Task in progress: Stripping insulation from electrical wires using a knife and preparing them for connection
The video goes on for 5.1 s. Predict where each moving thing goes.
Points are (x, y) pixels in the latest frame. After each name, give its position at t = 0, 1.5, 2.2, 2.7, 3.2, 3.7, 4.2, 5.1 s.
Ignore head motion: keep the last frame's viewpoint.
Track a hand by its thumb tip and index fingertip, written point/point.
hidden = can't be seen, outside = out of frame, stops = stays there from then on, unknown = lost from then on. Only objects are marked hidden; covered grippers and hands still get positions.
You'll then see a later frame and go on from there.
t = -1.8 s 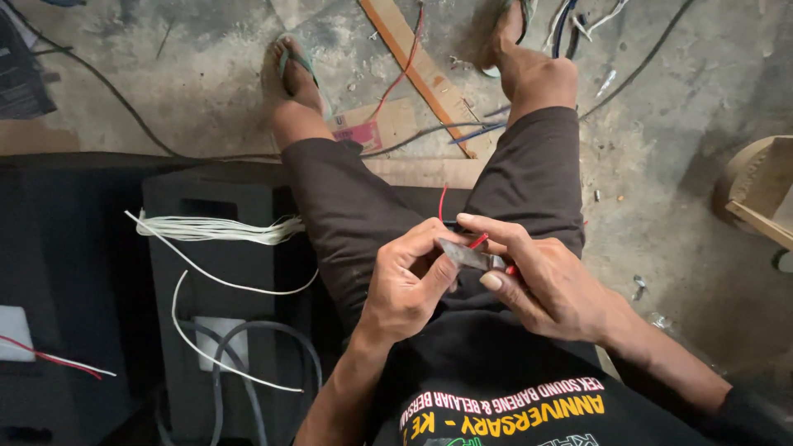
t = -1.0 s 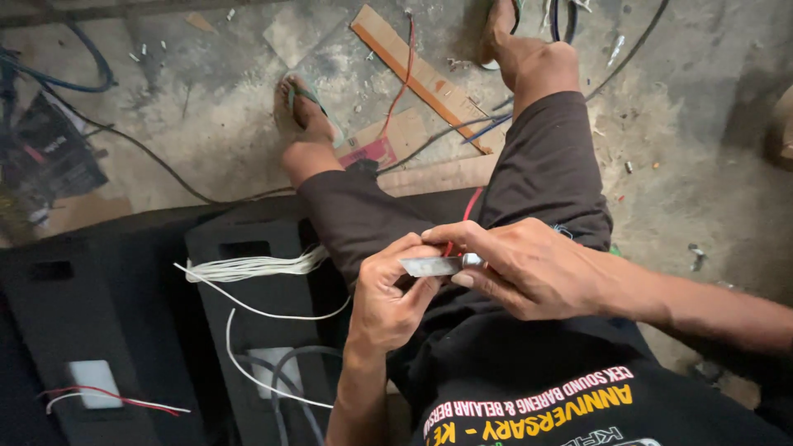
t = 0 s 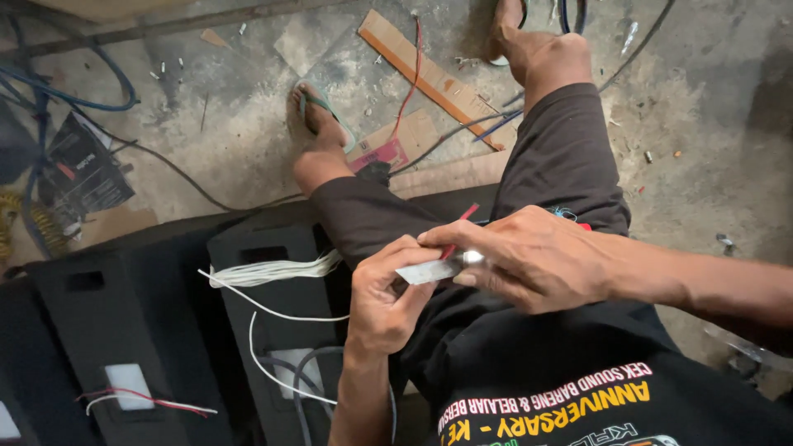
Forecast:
short red wire: (461, 221) (435, 223) (391, 242) (403, 236) (376, 249) (348, 295) (450, 245) (453, 241)
left hand: (437, 281)/(449, 264) (448, 276)/(456, 259) (455, 269)/(458, 262) (451, 273)/(464, 253) (450, 272)/(455, 266) (447, 272)/(447, 265) (444, 267)/(442, 262) (433, 264)/(444, 264)
right hand: (468, 282)/(431, 238) (478, 283)/(429, 240) (489, 278)/(442, 235) (490, 276)/(444, 232) (481, 278)/(439, 240) (481, 277)/(441, 241) (476, 272)/(432, 237) (465, 264)/(423, 228)

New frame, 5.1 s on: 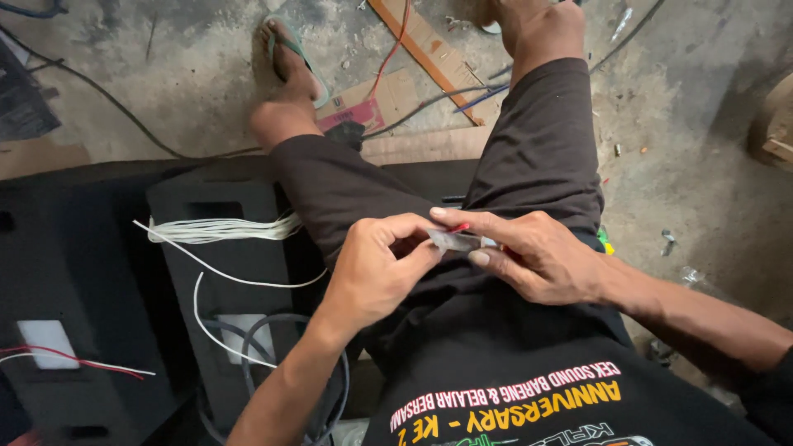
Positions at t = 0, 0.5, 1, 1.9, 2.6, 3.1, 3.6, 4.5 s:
red-handled utility knife: (488, 243) (483, 243) (479, 236) (469, 233) (522, 201) (522, 200) (506, 229) (502, 219)
short red wire: (461, 228) (339, 275) (344, 236) (349, 280) (351, 260) (351, 248) (370, 239) (360, 244)
left hand: (436, 250)/(449, 251) (441, 243)/(442, 244) (439, 221)/(434, 241) (424, 218)/(429, 240) (456, 214)/(440, 227) (457, 234)/(459, 232) (466, 238)/(469, 236) (452, 244)/(462, 253)
right hand: (475, 254)/(435, 211) (474, 252)/(434, 215) (469, 243)/(431, 203) (463, 240)/(429, 207) (467, 225)/(465, 198) (478, 209)/(484, 217) (481, 218)/(478, 229) (475, 208)/(484, 231)

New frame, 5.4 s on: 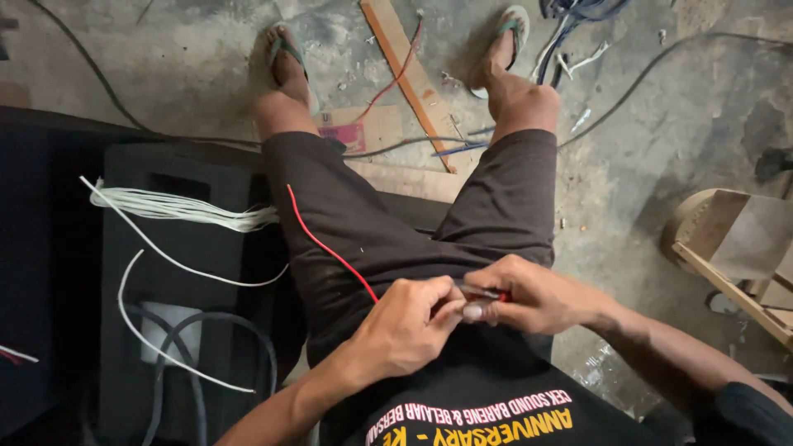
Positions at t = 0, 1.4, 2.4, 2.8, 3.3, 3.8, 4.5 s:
red-handled utility knife: (498, 295) (496, 347) (499, 345) (511, 344) (498, 334) (533, 358) (629, 262)
short red wire: (358, 275) (381, 293) (390, 289) (388, 289) (387, 299) (386, 313) (384, 291)
left hand: (455, 314)/(450, 323) (451, 332)/(468, 343) (461, 332)/(481, 335) (459, 328)/(480, 334) (468, 353)/(472, 376) (478, 373)/(477, 400) (472, 343)/(479, 361)
right hand: (479, 318)/(494, 318) (500, 354)/(475, 306) (496, 349)/(471, 308) (501, 347)/(478, 293) (488, 350)/(493, 350) (507, 376)/(529, 395) (594, 285)/(572, 245)

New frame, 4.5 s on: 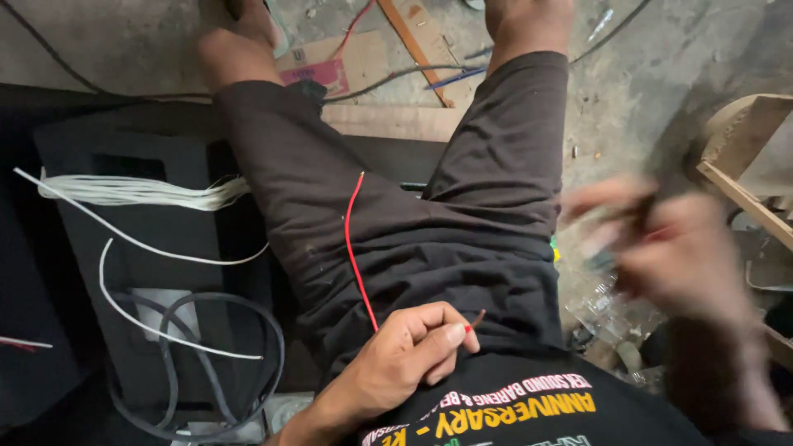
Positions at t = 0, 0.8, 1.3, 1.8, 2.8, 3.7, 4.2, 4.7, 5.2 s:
red-handled utility knife: (653, 230) (718, 202) (650, 196) (648, 201) (520, 237) (575, 290) (497, 274) (496, 260) (514, 248)
short red wire: (359, 280) (526, 191) (461, 184) (473, 214) (302, 273) (270, 276) (295, 274) (288, 288) (299, 294)
left hand: (461, 335)/(469, 353) (340, 248)/(360, 235) (314, 246)/(324, 213) (321, 245)/(326, 225) (419, 285)/(420, 289) (400, 306)/(405, 302) (413, 265)/(412, 298) (413, 274)/(418, 290) (425, 283)/(435, 247)
right hand: (607, 257)/(583, 210) (708, 149)/(700, 162) (634, 154)/(631, 160) (624, 174)/(616, 188) (452, 247)/(460, 255) (541, 248)/(548, 272) (441, 273)/(427, 258) (446, 271)/(456, 278) (476, 245)/(478, 261)

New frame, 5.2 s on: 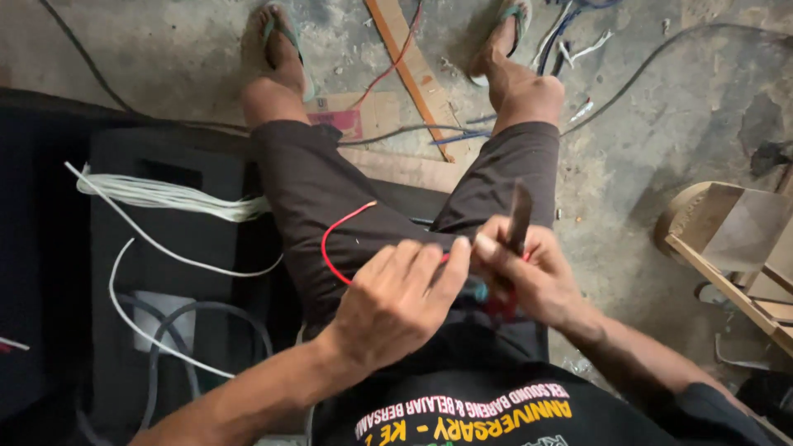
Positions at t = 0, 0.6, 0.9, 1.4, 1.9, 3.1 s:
red-handled utility knife: (513, 254) (511, 237) (500, 231) (494, 275) (530, 226) (522, 256)
short red wire: (337, 274) (358, 223) (330, 242) (349, 231) (337, 211) (391, 233)
left hand: (445, 269)/(458, 237) (479, 217)/(470, 229) (457, 227)/(454, 231) (442, 256)/(441, 254) (414, 231)/(411, 252) (474, 229)/(479, 218)
right hand: (483, 250)/(484, 264) (489, 218)/(492, 252) (475, 217)/(483, 247) (467, 251)/(484, 270) (468, 242)/(463, 216) (503, 230)/(505, 250)

